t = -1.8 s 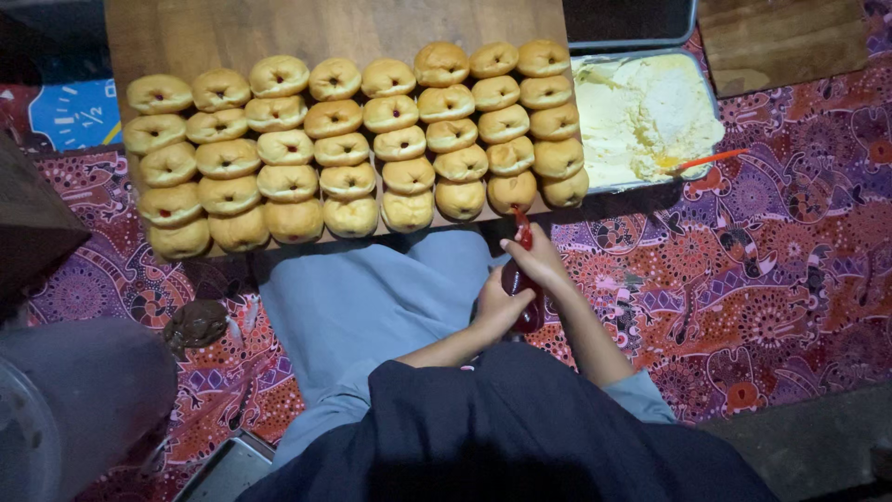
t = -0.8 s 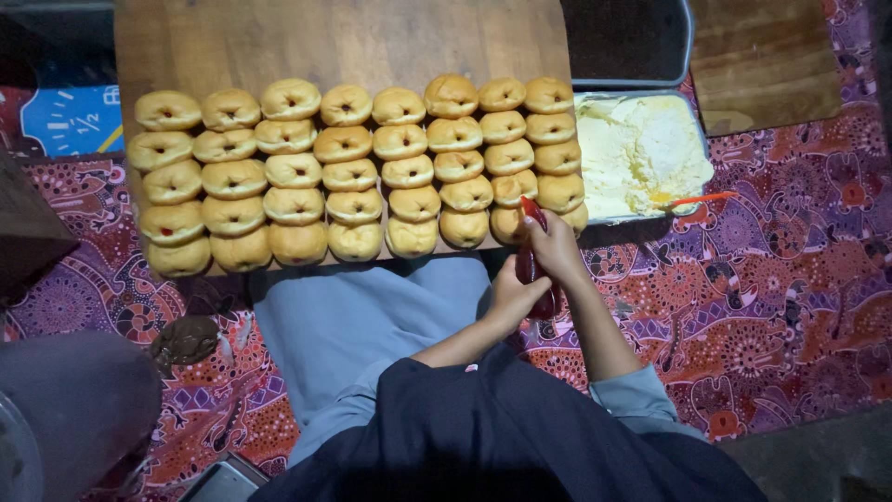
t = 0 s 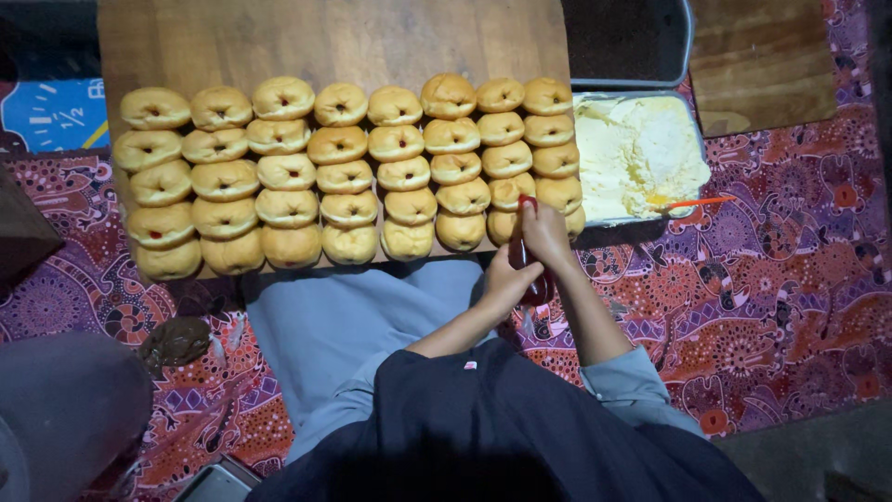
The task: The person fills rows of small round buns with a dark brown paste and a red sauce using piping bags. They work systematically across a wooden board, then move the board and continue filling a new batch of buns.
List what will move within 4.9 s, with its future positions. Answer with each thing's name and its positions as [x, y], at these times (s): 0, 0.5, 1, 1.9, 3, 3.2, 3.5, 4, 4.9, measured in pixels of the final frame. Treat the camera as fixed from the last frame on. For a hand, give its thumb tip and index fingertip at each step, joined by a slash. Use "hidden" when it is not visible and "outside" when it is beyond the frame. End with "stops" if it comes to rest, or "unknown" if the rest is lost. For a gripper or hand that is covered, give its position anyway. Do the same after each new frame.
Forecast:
piping bag of red sauce: [530, 258] [533, 262] [537, 266] [553, 244] [548, 235] [549, 235] [552, 236] [554, 210] [547, 200]
left hand: [539, 265]/[529, 251] [548, 275]/[538, 255] [551, 277]/[542, 259] [565, 257]/[556, 239] [552, 234]/[545, 222] [552, 234]/[545, 221] [557, 247]/[546, 225] [564, 216]/[549, 196] [550, 193]/[536, 182]
right hand: [525, 201]/[524, 215] [520, 201]/[525, 211] [523, 202]/[523, 207] [520, 194]/[534, 188] [514, 169]/[527, 183] [517, 167]/[528, 183] [521, 191]/[531, 192] [521, 155]/[534, 153] [515, 132]/[525, 146]

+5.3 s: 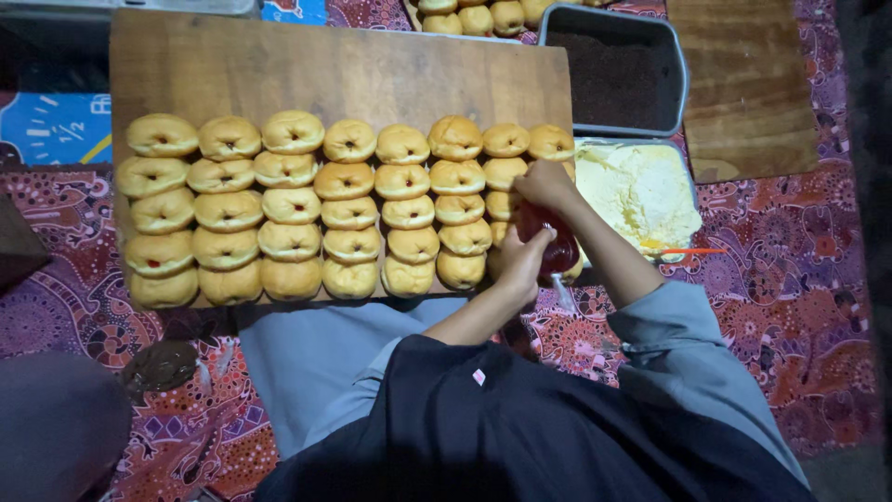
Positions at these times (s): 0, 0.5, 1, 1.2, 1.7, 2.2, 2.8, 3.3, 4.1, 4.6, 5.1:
piping bag of red sauce: [549, 234] [556, 250] [550, 225] [547, 218] [544, 206] [544, 201] [555, 197] [559, 199] [492, 307] [247, 443] [168, 432]
left hand: [553, 231]/[540, 217] [565, 256]/[551, 236] [558, 224]/[545, 210] [555, 213]/[541, 201] [550, 199]/[542, 189] [546, 193]/[537, 187] [565, 202]/[553, 191] [573, 212]/[561, 195] [508, 312]/[473, 286] [261, 424]/[237, 419] [157, 438]/[153, 459]
right hand: [518, 179]/[530, 185] [531, 210]/[540, 208] [521, 176]/[533, 173] [520, 166]/[533, 169] [520, 158]/[534, 162] [516, 150]/[528, 157] [520, 148]/[527, 159] [521, 150]/[521, 163] [464, 259]/[462, 261] [253, 454]/[227, 431] [396, 369]/[389, 361]

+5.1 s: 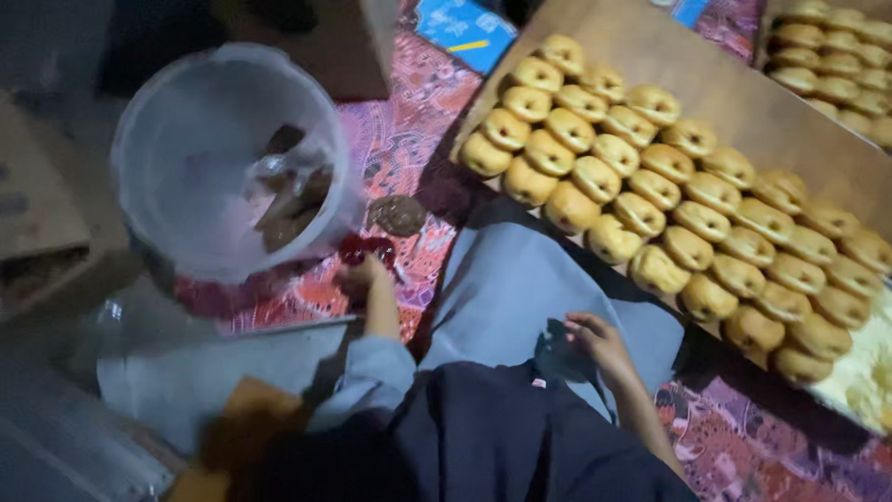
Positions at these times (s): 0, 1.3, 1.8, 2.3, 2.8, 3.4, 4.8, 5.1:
brown wooden board of filled buns: [690, 188] [641, 189] [631, 203] [756, 327] [777, 488] [744, 409] outside outside
left hand: [363, 252]/[349, 265] [496, 75]/[501, 78] [529, 71]/[521, 86] [660, 125]/[643, 138] [792, 267]/[773, 264] [760, 300]/[746, 304] outside outside
right hand: [574, 325]/[568, 315] [737, 321]/[735, 307] [761, 356]/[785, 342] outside outside outside outside outside

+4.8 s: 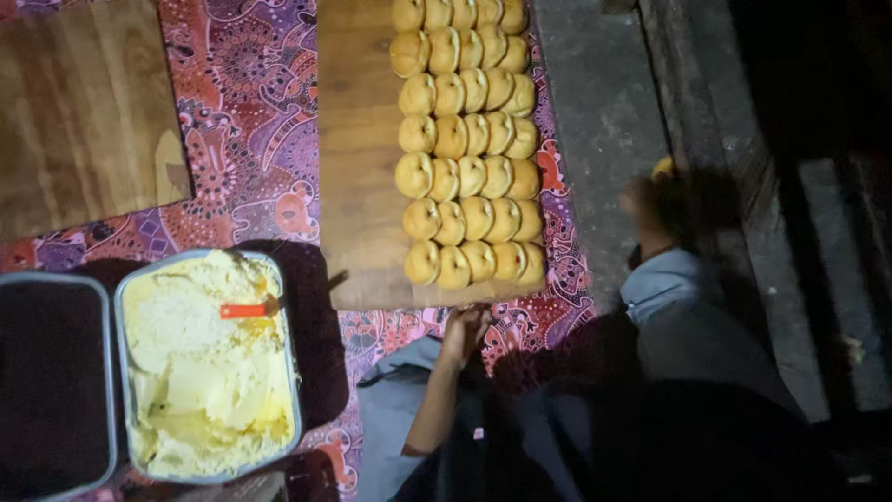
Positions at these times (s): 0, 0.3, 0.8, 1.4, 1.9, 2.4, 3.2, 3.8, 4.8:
ring-shaped doughnut: [663, 169] [615, 178] [504, 199] [448, 332] [457, 397] [458, 458] outside [411, 486] [808, 186]
left hand: [474, 310]/[477, 300] [459, 343]/[461, 337] [416, 368]/[415, 361] [395, 392]/[379, 378] [391, 446]/[355, 414] [426, 467]/[414, 421] [382, 488]/[382, 461] [355, 465]/[381, 432] [418, 419]/[423, 405]
right hand: [639, 172]/[653, 158] [654, 149]/[668, 137] [537, 211]/[539, 191] [501, 370]/[473, 321] [500, 412]/[465, 383] [503, 475]/[467, 427] [431, 425]/[418, 422] [445, 405]/[425, 402] [648, 305]/[671, 293]

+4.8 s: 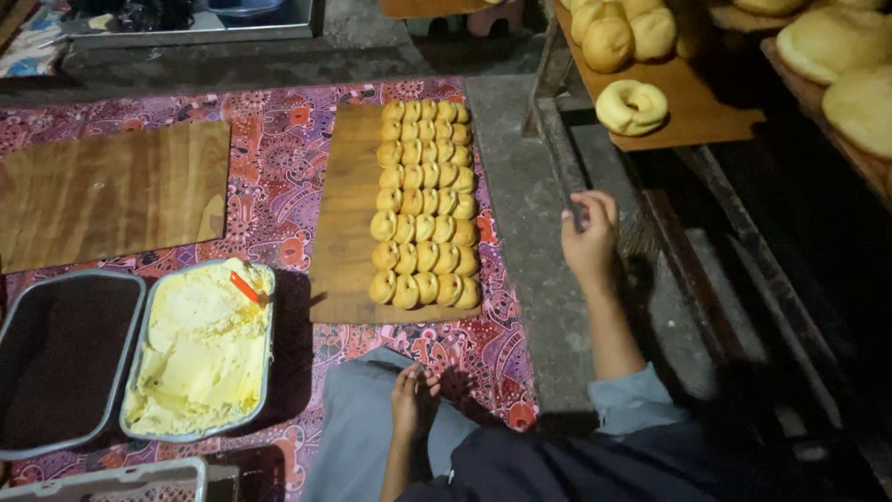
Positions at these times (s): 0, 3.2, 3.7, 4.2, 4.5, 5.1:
orange-brown board of plump buns: [652, 67] [652, 67] [652, 67] [662, 89] [661, 89] [649, 158]
left hand: [412, 370]/[418, 363] [407, 362]/[419, 353] [404, 372]/[414, 364] [403, 376]/[411, 370] [397, 387]/[405, 381] [392, 299]/[390, 301]

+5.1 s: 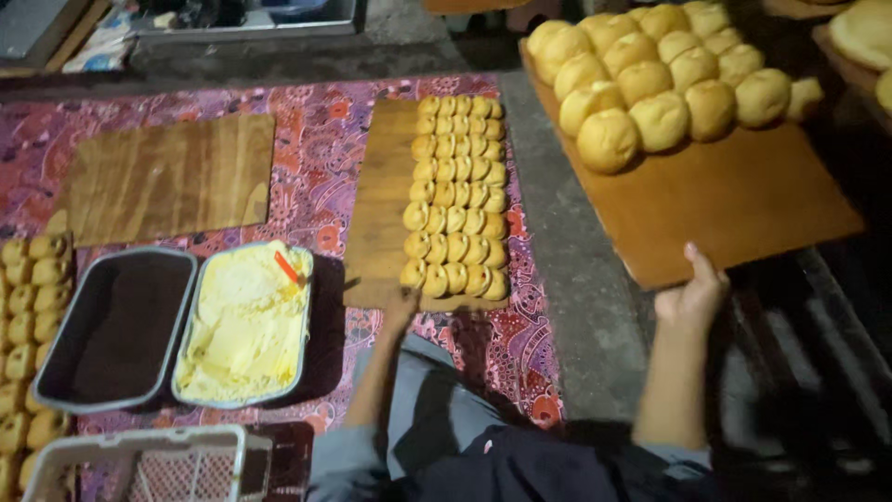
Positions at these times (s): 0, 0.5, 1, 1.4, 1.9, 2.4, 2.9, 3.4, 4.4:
orange-brown board of plump buns: [683, 139] [699, 180] [730, 221] [644, 243] [434, 260] outside outside outside outside
left hand: [421, 286]/[419, 288] [470, 91]/[492, 114] [518, 188]/[541, 209] [459, 284]/[471, 295] [301, 431]/[325, 425] outside outside outside outside
right hand: [687, 248]/[706, 224] [733, 333]/[738, 306] [717, 338]/[719, 318] [736, 368]/[743, 352] [606, 287]/[605, 277] [352, 363]/[359, 370] [263, 462]/[272, 453] [316, 371]/[319, 365] [317, 353]/[308, 370]

